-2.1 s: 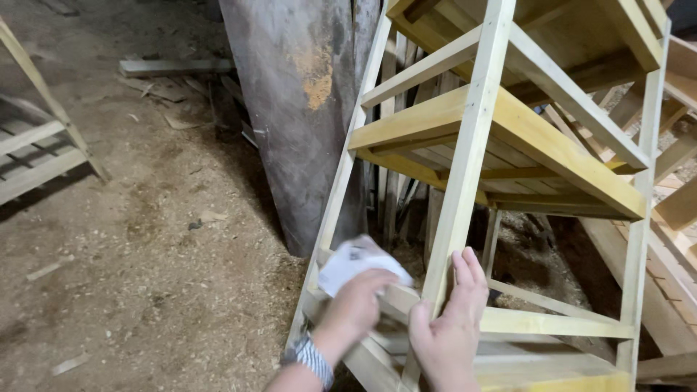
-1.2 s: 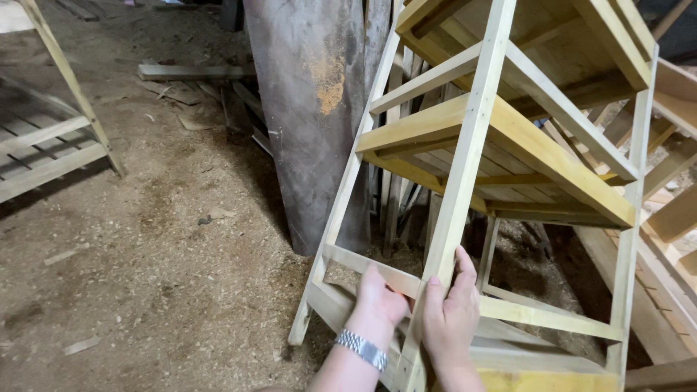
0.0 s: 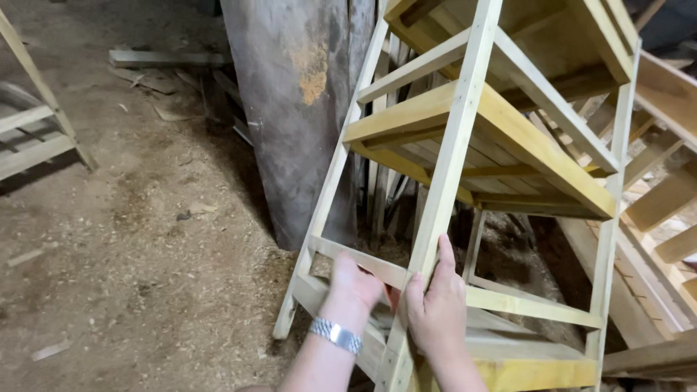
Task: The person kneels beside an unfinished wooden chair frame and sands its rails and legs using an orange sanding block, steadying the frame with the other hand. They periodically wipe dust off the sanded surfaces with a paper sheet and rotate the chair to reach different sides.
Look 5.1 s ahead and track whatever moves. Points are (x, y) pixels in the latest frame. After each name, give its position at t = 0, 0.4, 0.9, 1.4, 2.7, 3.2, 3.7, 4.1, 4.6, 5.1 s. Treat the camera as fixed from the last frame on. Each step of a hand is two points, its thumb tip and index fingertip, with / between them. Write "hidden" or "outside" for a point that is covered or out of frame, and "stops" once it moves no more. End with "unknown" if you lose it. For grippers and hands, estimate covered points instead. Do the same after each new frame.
orange sandpaper sheet with white backing: (387, 292) (376, 280) (362, 264) (374, 262) (374, 263) (358, 266) (349, 270) (346, 274) (352, 254) (370, 258)
left hand: (357, 249)/(386, 245) (363, 247)/(387, 254) (400, 240)/(384, 228) (402, 258)/(387, 231) (410, 264)/(408, 239) (367, 281)/(362, 250) (382, 266)/(377, 240) (375, 248)/(358, 243) (355, 247)/(355, 245) (341, 245)/(363, 247)
right hand: (417, 278)/(447, 238) (419, 277)/(449, 236) (425, 276)/(450, 237) (423, 276)/(448, 237) (424, 282)/(439, 243) (425, 280)/(441, 240) (426, 281)/(444, 243) (429, 283)/(449, 244) (430, 287)/(450, 247) (431, 291)/(450, 250)

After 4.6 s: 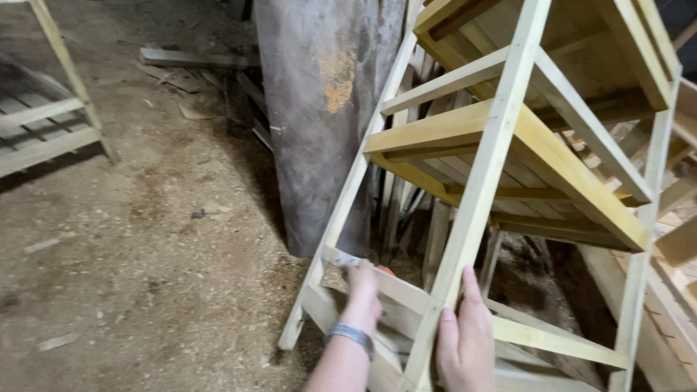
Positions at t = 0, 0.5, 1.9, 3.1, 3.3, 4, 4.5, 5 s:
orange sandpaper sheet with white backing: (365, 267) (383, 273) (350, 271) (353, 263) (349, 272) (356, 275) (360, 273) (344, 266)
left hand: (369, 260)/(368, 258) (355, 257)/(376, 261) (345, 247)/(340, 257) (346, 248)/(352, 253) (338, 241)/(348, 242) (342, 239)/(349, 248) (345, 240)/(353, 244) (340, 233)/(335, 237)

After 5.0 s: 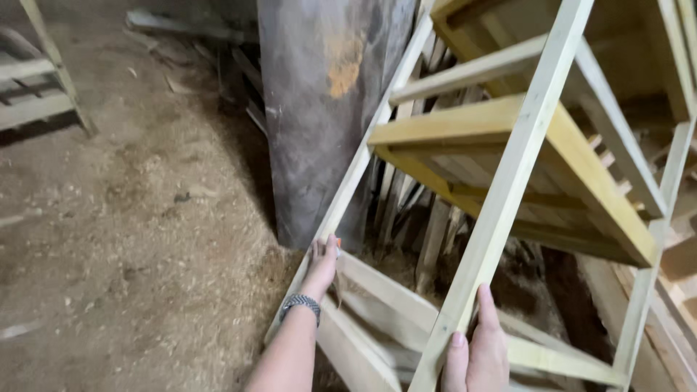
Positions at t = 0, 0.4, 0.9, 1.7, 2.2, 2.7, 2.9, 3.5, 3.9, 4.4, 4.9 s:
orange sandpaper sheet with white backing: (337, 265) (337, 268) (342, 271) (337, 260) (369, 273) (377, 311) (384, 300) (328, 299) (283, 299) (339, 346) (351, 362)
left hand: (335, 230)/(328, 233) (337, 234)/(336, 243) (333, 245)/(323, 247) (353, 248)/(338, 243) (376, 264)/(350, 251) (382, 270)/(361, 249) (388, 271)/(363, 249) (393, 282)/(399, 266) (322, 295)/(329, 303) (375, 360)/(375, 319) (374, 364)/(381, 334)
right hand: (460, 332)/(491, 289) (459, 337)/(491, 293) (455, 338)/(484, 295) (410, 293)/(421, 274) (404, 287)/(416, 290) (423, 285)/(417, 248) (435, 280)/(442, 233) (425, 274)/(437, 235) (424, 277)/(427, 243) (427, 280)/(426, 252) (422, 310)/(421, 276)

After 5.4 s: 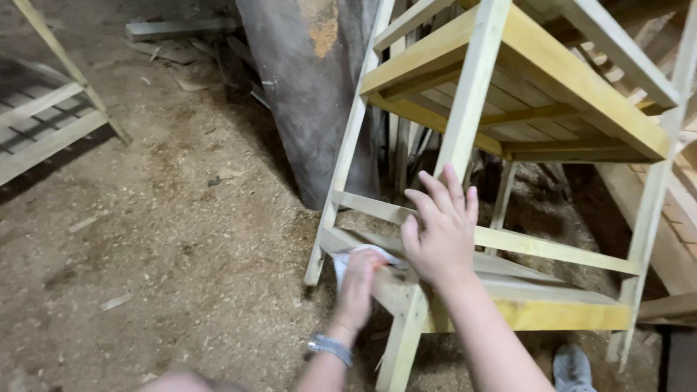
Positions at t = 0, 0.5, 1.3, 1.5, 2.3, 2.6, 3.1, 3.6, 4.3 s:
orange sandpaper sheet with white backing: (359, 264) (356, 256) (350, 254) (361, 269) (340, 249) (339, 244) (338, 246) (333, 242) (368, 266)
left hand: (377, 268)/(392, 265) (372, 262)/(383, 260) (362, 253)/(377, 257) (377, 272)/(388, 270) (360, 256)/(372, 255) (347, 250)/(363, 250) (354, 255)/(369, 256) (357, 248)/(372, 252) (384, 290)/(392, 268)
right hand: (414, 219)/(410, 194) (412, 220)/(411, 196) (413, 228)/(410, 204) (395, 276)/(400, 246) (389, 310)/(399, 277) (388, 310)/(395, 279) (387, 308)/(392, 278) (387, 306)/(387, 277) (442, 269)/(462, 238)

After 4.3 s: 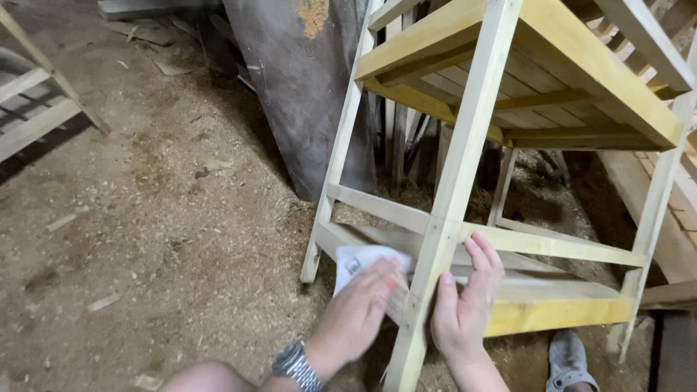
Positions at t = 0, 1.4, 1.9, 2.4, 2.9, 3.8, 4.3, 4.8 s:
orange sandpaper sheet with white backing: (367, 268) (378, 322) (381, 346) (379, 348) (381, 363) (404, 348) (423, 323) (398, 367)
left hand: (385, 294)/(392, 269) (411, 339)/(393, 294) (424, 357)/(398, 305) (414, 366)/(385, 313) (398, 371)/(399, 330) (388, 278)/(404, 327) (376, 277)/(408, 325) (371, 267)/(407, 323)
right hand: (448, 273)/(470, 240) (442, 261)/(460, 231) (442, 261)/(459, 232) (484, 267)/(486, 240) (476, 325)/(492, 297) (396, 373)/(407, 317) (401, 330)/(415, 284) (403, 373)/(393, 318)

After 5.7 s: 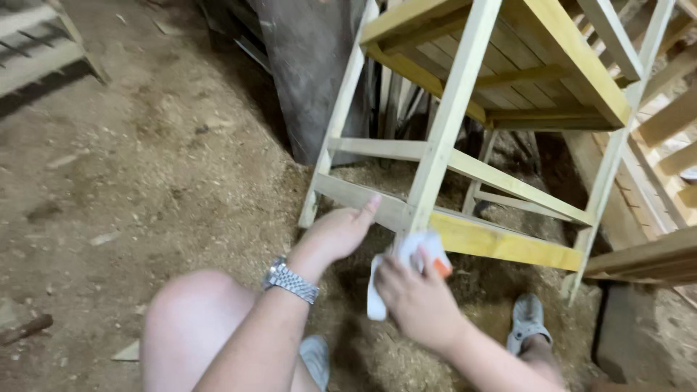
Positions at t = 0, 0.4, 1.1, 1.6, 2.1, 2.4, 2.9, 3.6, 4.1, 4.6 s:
orange sandpaper sheet with white backing: (407, 268) (403, 287) (455, 312) (450, 303) (442, 278) (432, 283) (461, 297) (401, 285) (400, 264) (400, 283)
left hand: (376, 197)/(364, 230) (377, 199)/(364, 232) (393, 222)/(381, 239) (439, 286)/(434, 287) (438, 254)/(445, 221) (434, 251)/(449, 239) (450, 284)/(433, 285) (396, 264)/(377, 259) stops
right hand: (393, 307)/(382, 272) (397, 311)/(376, 281) (469, 304)/(454, 293) (496, 290)/(474, 270) (463, 300)/(476, 268) (448, 306)/(449, 291) (490, 298)/(495, 270) (403, 289)/(391, 270) (390, 282)/(385, 269) (391, 289)/(389, 265)

